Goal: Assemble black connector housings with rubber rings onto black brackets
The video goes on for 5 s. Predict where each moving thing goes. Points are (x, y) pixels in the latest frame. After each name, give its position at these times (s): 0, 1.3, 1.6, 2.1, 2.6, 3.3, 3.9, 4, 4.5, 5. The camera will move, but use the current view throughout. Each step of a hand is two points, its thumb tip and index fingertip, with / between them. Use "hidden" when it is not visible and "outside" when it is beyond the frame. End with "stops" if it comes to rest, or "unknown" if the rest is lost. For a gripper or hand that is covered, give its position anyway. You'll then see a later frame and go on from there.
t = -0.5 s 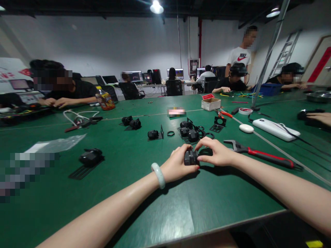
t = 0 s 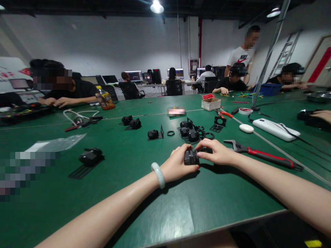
right hand: (199, 156)/(196, 153) (201, 164)/(196, 152) (201, 163)/(197, 152) (200, 159)/(195, 154) (199, 158)/(195, 154) (200, 161)/(195, 149) (200, 164)/(195, 151) (200, 164)/(196, 151) (200, 162)/(195, 152) (200, 161)/(195, 152)

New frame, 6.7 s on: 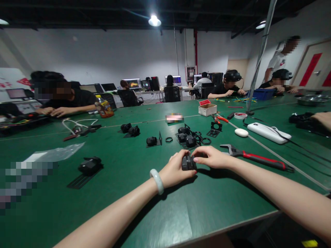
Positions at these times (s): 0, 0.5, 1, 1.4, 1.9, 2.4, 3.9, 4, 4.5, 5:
right hand: (195, 162)/(192, 158) (199, 171)/(193, 157) (197, 169)/(193, 158) (197, 168)/(193, 158) (197, 165)/(192, 158) (196, 164)/(191, 159) (199, 169)/(194, 157) (199, 170)/(194, 157) (198, 169)/(194, 158) (197, 166)/(193, 156)

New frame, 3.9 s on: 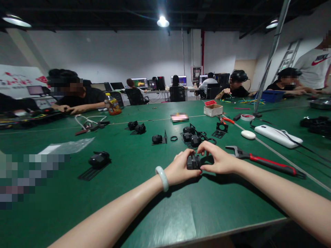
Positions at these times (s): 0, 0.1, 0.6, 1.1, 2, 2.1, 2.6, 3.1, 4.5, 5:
right hand: (204, 168)/(199, 156) (204, 169)/(199, 156) (203, 168)/(199, 156) (203, 165)/(199, 155) (202, 161)/(198, 155) (204, 162)/(198, 153) (205, 171)/(199, 158) (204, 169)/(199, 157) (201, 162)/(198, 158) (201, 162)/(198, 159)

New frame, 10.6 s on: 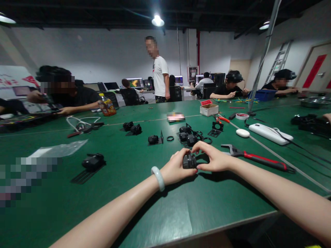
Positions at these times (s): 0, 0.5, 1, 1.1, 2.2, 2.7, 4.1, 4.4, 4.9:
right hand: (200, 168)/(193, 154) (198, 169)/(193, 157) (198, 168)/(193, 157) (198, 168)/(193, 157) (196, 163)/(191, 160) (195, 161)/(192, 161) (199, 167)/(194, 152) (200, 167)/(196, 154) (200, 170)/(196, 156)

